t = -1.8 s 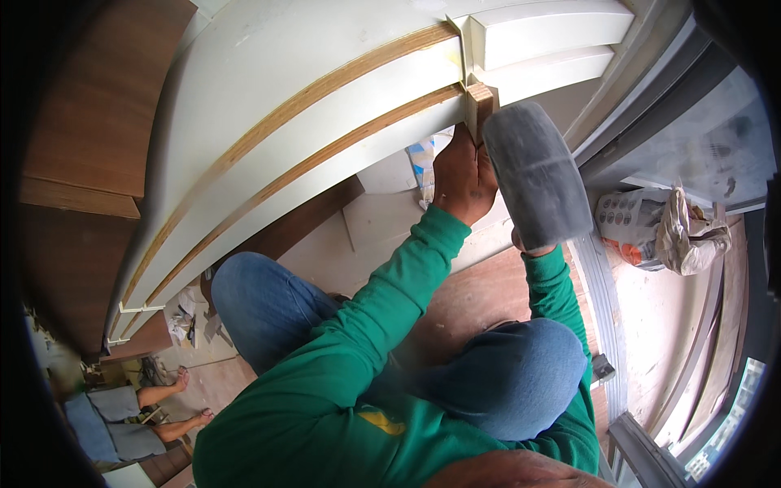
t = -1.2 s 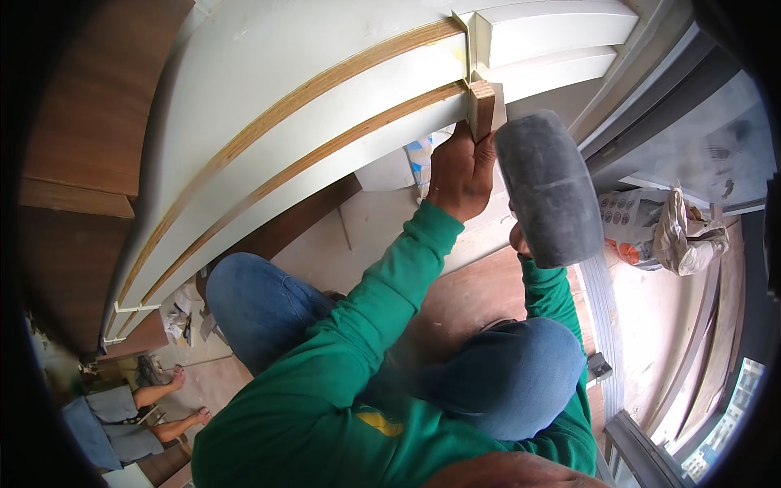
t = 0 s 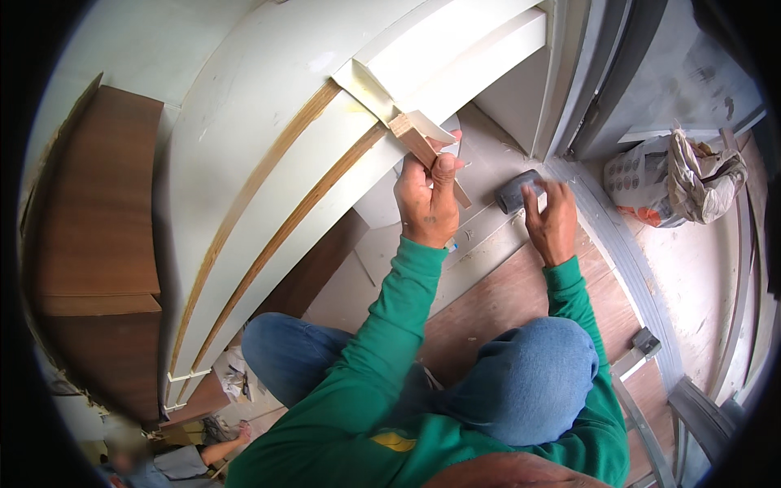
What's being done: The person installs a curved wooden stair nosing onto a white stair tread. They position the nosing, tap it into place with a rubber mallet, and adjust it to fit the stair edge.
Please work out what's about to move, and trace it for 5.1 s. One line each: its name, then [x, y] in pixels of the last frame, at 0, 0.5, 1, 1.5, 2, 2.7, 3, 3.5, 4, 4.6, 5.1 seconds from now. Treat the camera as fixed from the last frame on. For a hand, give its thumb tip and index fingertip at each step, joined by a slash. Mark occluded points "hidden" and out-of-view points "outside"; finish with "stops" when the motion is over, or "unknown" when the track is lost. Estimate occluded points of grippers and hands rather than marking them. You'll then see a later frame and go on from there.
brown wooden strip: [430, 156] [437, 163] [434, 159] [435, 164] [440, 167] [470, 191] [448, 181] [434, 173] [431, 206] [433, 187] [446, 289]
small white laminate shim: [433, 127] [454, 122] [516, 181] [490, 237] [495, 240] [497, 244] [494, 241] [493, 238] [490, 239] [508, 245] [508, 245]
left hand: [446, 156]/[448, 140] [456, 157]/[450, 140] [448, 150]/[445, 142] [447, 151]/[453, 166] [440, 156]/[450, 156] [487, 190]/[483, 172] [460, 186]/[463, 175] [442, 169]/[451, 163] [458, 188]/[458, 202] [447, 181]/[445, 191] [442, 201]/[438, 210]
right hand: [526, 197]/[538, 194] [480, 139]/[486, 130] [517, 194]/[523, 193] [499, 245]/[499, 235] [504, 248]/[503, 236] [505, 253]/[503, 240] [504, 253]/[502, 239] [502, 252]/[501, 239] [498, 254]/[500, 240] [499, 232]/[502, 214] [398, 201]/[397, 143]

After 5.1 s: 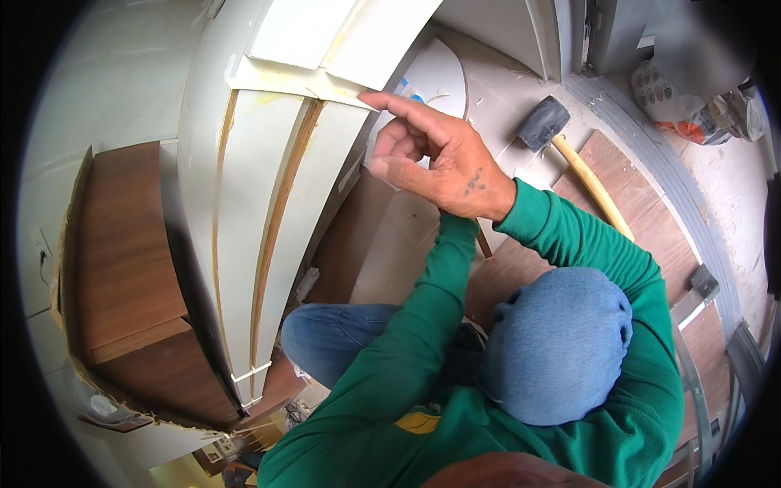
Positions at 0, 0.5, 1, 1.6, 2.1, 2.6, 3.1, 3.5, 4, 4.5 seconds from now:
brown wooden strip: [482, 242] [448, 134] [441, 137] [470, 138] [491, 157] [524, 151] [523, 182] [538, 186] [562, 163] [541, 199]
left hand: [457, 148]/[457, 157] [461, 149]/[463, 156] [462, 152]/[467, 156] [463, 151]/[479, 151] [499, 136]/[489, 135] [540, 140]/[511, 105] [535, 185]/[522, 158] [551, 181]/[528, 158] [444, 107]/[440, 97] [379, 116]/[393, 96]
right hand: [378, 168]/[364, 106] [395, 171]/[377, 141] [432, 162]/[436, 167] [458, 163]/[462, 165] [509, 131]/[513, 131] [521, 104]/[519, 99] [520, 177]/[503, 139] [548, 215]/[531, 187] [557, 210]/[558, 209] [569, 232]/[570, 230]

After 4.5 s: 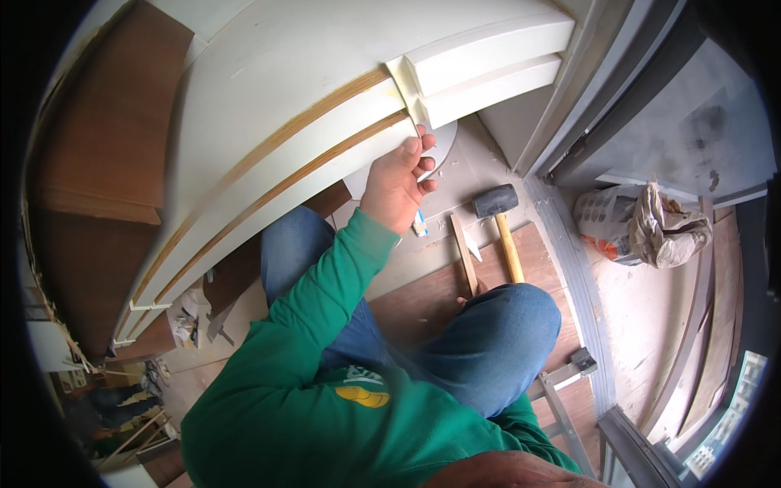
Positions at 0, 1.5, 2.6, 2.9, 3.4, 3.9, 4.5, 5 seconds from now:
black rubber mallet with wooden handle: [495, 203] [495, 203] [495, 203] [495, 203] [495, 203] [498, 199] [517, 193] [489, 187]
brown wooden strip: [465, 256] [474, 254] [432, 149] [426, 146] [432, 148] [434, 158] [430, 154] [422, 143]
left hand: [412, 141]/[422, 131] [436, 184]/[433, 190] [459, 170]/[448, 161] [451, 162]/[440, 155] [452, 160]/[440, 152] [453, 171]/[443, 159] [449, 162]/[440, 158] [434, 165]/[435, 156]
right hand: [478, 290]/[479, 289] [477, 299]/[477, 293] [456, 191]/[442, 201] [446, 187]/[432, 191] [499, 212]/[509, 203] [502, 243]/[518, 238] [510, 237]/[511, 247] [451, 220]/[457, 195]

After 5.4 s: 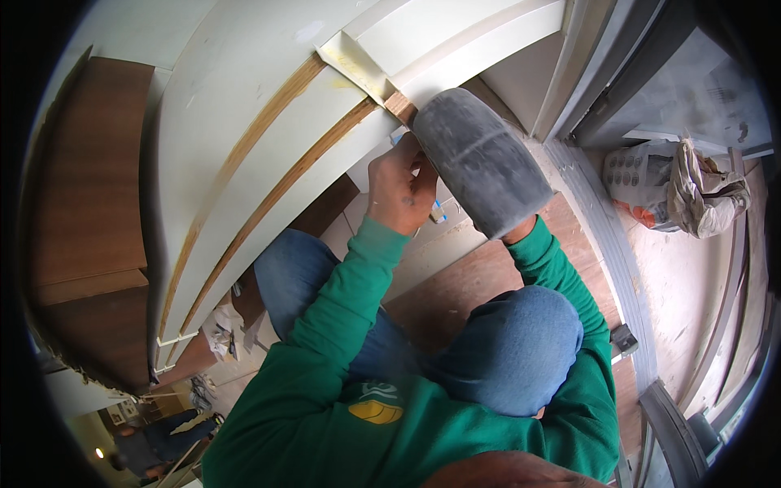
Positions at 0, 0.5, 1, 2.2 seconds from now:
black rubber mallet with wooden handle: [482, 162] [479, 159] [551, 167] [559, 225]
brown wooden strip: [405, 112] [400, 108] [431, 135] [446, 138]
left hand: [431, 156]/[436, 142] [429, 160]/[436, 145] [460, 169]/[444, 136] [468, 172]/[426, 145]
right hand: [455, 203]/[462, 170] [449, 200]/[451, 171] [519, 191]/[527, 170] [503, 237]/[509, 225]

